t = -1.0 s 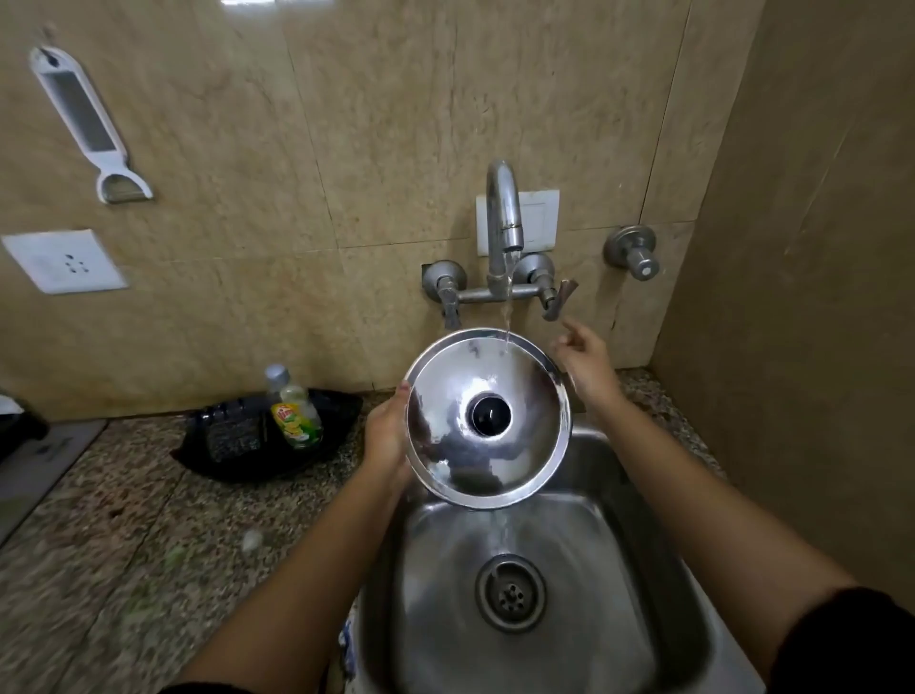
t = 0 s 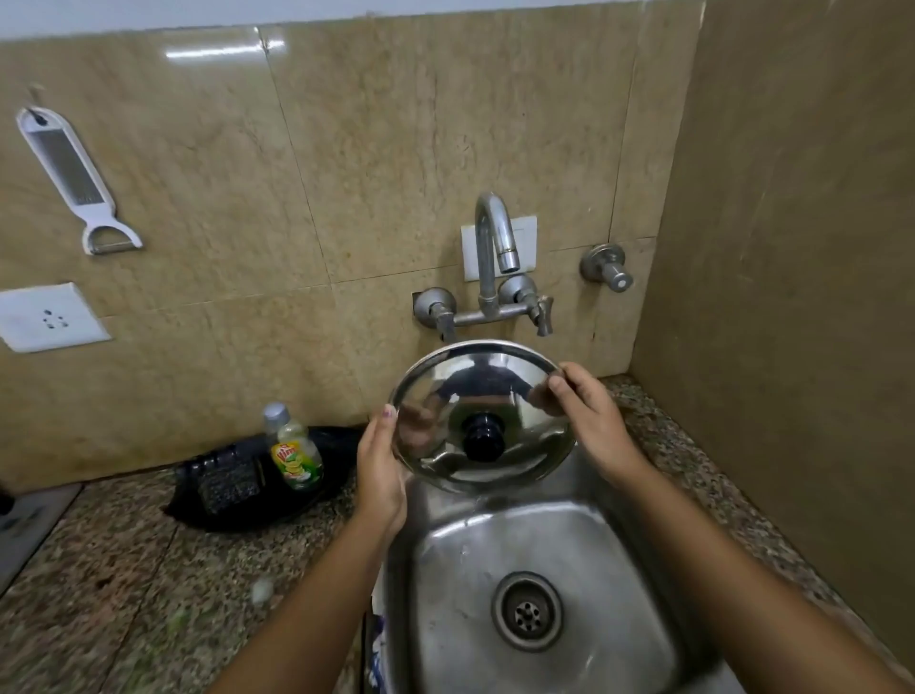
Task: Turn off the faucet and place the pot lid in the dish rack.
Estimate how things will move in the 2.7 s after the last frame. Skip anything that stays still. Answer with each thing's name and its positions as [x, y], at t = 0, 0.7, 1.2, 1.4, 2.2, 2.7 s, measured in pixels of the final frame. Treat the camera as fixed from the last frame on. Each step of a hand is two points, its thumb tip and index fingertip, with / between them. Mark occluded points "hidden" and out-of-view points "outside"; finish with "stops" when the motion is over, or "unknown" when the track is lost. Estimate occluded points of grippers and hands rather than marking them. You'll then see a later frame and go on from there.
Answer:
steel pot lid with black knob: [483, 422] [361, 412] outside outside outside outside
left hand: [394, 410]/[413, 403] [220, 493]/[240, 475] outside outside outside outside
right hand: [550, 378]/[535, 388] [447, 388]/[434, 389] outside outside outside outside

